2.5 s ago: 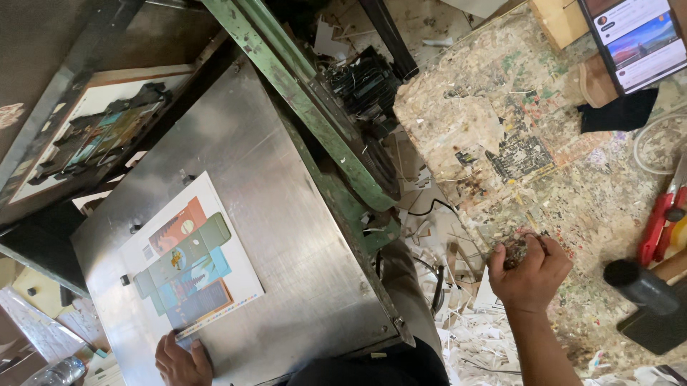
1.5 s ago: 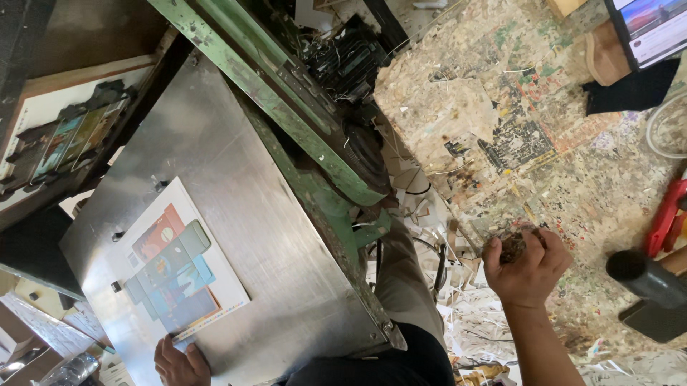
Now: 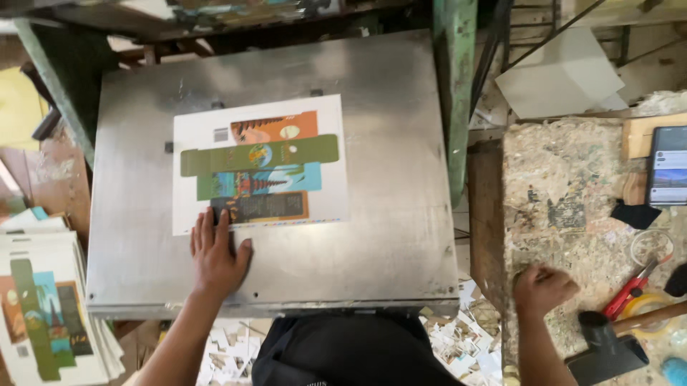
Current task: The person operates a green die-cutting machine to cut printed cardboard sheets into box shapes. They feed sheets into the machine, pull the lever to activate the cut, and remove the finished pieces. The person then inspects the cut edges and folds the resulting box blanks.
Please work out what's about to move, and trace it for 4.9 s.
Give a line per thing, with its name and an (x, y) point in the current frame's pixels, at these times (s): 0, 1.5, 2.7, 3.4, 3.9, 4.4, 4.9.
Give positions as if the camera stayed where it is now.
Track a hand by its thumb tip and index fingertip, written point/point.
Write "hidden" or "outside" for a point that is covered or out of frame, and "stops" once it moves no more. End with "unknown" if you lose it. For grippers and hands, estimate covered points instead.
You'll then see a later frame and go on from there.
printed cardboard box blank: (261, 165) (152, 277) (55, 339) (48, 329) outside outside outside
left hand: (249, 246)/(227, 216) (35, 337)/(53, 306) outside outside/(43, 380) outside outside outside
right hand: (541, 272)/(551, 274) (286, 281)/(290, 241) (197, 363)/(193, 293) (92, 282)/(101, 253) outside outside outside

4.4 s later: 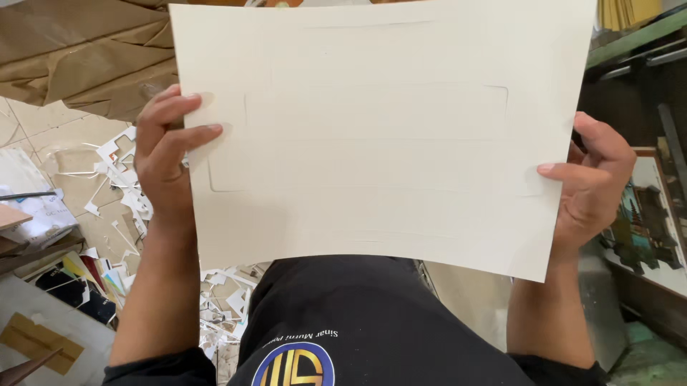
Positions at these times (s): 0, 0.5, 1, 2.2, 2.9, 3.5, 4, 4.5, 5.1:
printed cardboard box blank: (376, 139) (372, 142) (364, 157) (356, 138) (359, 132) (357, 132) (360, 125) (310, 36) (215, 56)
white cardboard offcut frame: hidden hidden hidden hidden hidden hidden hidden (377, 105) (392, 58)
left hand: (230, 141)/(218, 138) (225, 139)/(213, 137) (221, 173)/(224, 156) (382, 224)/(373, 163) (364, 215)/(371, 166) (360, 219)/(367, 155) (349, 168)/(353, 163) (285, 100)/(290, 99) (110, 99)/(125, 108)
right hand: (545, 162)/(545, 170) (529, 151)/(545, 158) (520, 151)/(520, 146) (451, 133)/(396, 142) (423, 166)/(388, 161) (429, 162)/(394, 156) (434, 147)/(404, 138) (428, 124)/(425, 114) (399, 111)/(418, 81)

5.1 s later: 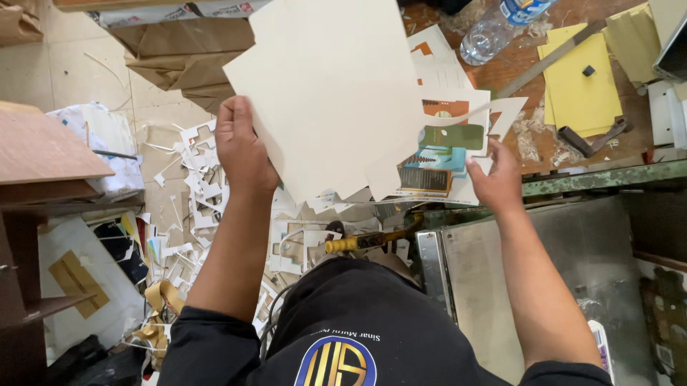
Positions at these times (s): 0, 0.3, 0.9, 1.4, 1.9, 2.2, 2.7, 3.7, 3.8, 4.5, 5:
printed cardboard box blank: (331, 94) (354, 123) (237, 147) outside (290, 139) (472, 169) (614, 281) (549, 218) (530, 203) (541, 214) (545, 243)
white cardboard offcut frame: (472, 123) (494, 154) (463, 197) (288, 189) hidden hidden hidden hidden hidden hidden hidden
left hand: (241, 110)/(250, 119) (273, 130)/(279, 138) (160, 183)/(169, 191) outside (262, 247)/(249, 225) (373, 237)/(374, 225) (482, 273)/(486, 263) (456, 249)/(460, 241) (451, 245)/(453, 238) (416, 212)/(412, 178) (421, 218)/(428, 208)
right hand: (467, 172)/(492, 149) (435, 177)/(445, 132) (456, 184)/(450, 188) (257, 285)/(268, 270) (324, 226)/(312, 211) (463, 271)/(460, 245) (544, 351)/(552, 331) (573, 343)/(624, 319) (602, 345)/(669, 341) (564, 289)/(572, 272) (554, 305)/(562, 289)

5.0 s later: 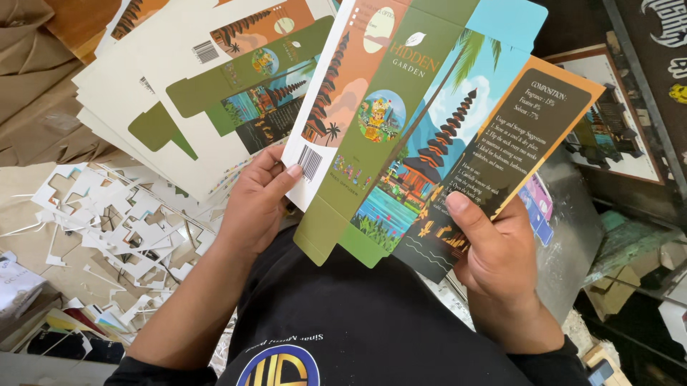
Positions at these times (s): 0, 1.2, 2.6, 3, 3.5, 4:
printed cardboard box blank: (424, 134) (395, 128) (411, 122) (384, 147) (415, 214) (443, 262)
left hand: (301, 173)/(305, 156) (296, 173)/(277, 135) (354, 230)/(356, 175) (310, 210)/(313, 211) (320, 253)/(330, 254) (372, 269)/(381, 273)
right hand: (455, 196)/(456, 176) (428, 201)/(428, 177) (383, 192)/(375, 170) (447, 157)/(510, 122) (385, 248)/(388, 244) (483, 284)/(483, 286)

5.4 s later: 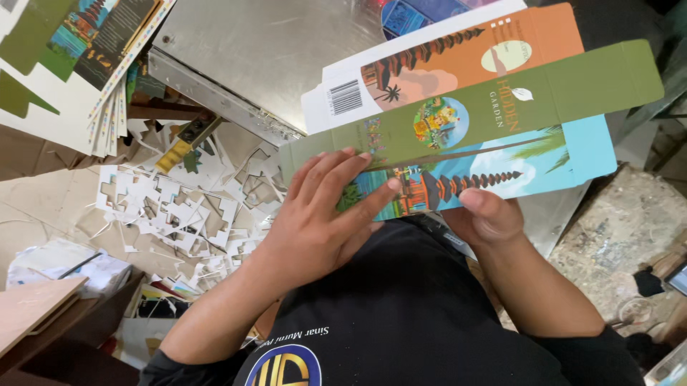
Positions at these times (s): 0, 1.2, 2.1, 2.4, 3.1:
printed cardboard box blank: (467, 123) (479, 154) (384, 108) (391, 108) (411, 107)
left hand: (376, 221)/(396, 190) (413, 236)/(398, 163) (325, 139)/(329, 110) (328, 122)/(343, 103) (427, 133)/(405, 83)
right hand: (467, 196)/(448, 132) (440, 220)/(416, 146) (404, 198)/(408, 152) (387, 170)/(377, 126) (400, 164)/(421, 119)

